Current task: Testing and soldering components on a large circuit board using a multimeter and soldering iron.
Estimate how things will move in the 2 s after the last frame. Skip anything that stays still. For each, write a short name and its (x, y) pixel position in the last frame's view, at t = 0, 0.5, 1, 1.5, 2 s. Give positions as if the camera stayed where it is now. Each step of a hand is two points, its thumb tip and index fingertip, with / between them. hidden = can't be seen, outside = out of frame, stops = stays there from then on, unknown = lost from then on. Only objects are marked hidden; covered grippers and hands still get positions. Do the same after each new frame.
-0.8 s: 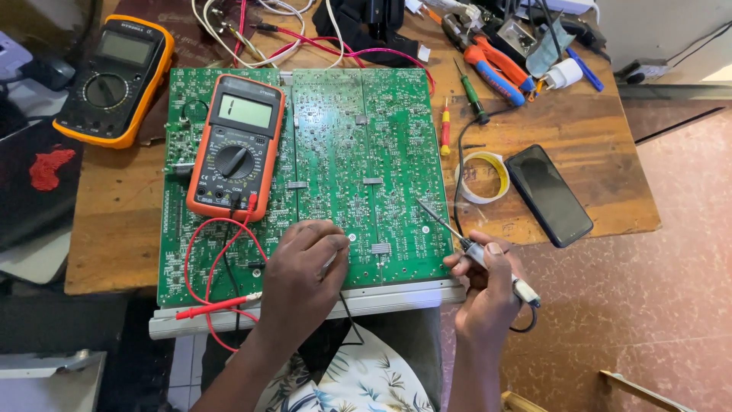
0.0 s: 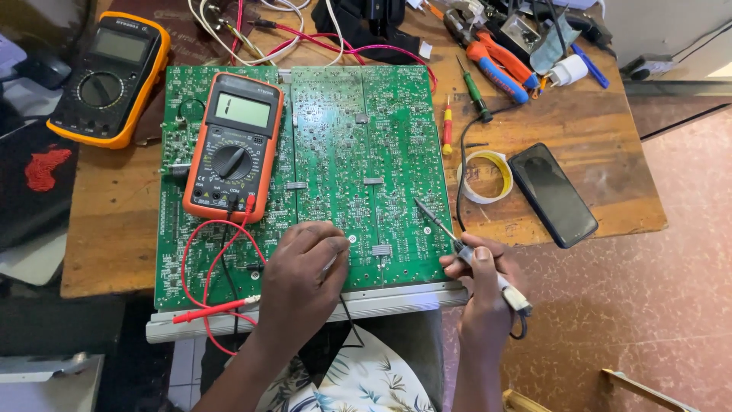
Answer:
short piece of solder wire: (331, 261) (330, 262) (382, 211) (391, 205) (399, 198)
left hand: (345, 248)/(349, 244) (347, 248)/(349, 244) (389, 200)/(394, 204) (400, 188)/(404, 200) (402, 195)/(407, 197)
right hand: (482, 251)/(464, 240) (460, 256)/(448, 241) (474, 255)/(460, 240) (494, 243)/(471, 233) (499, 240)/(475, 227)

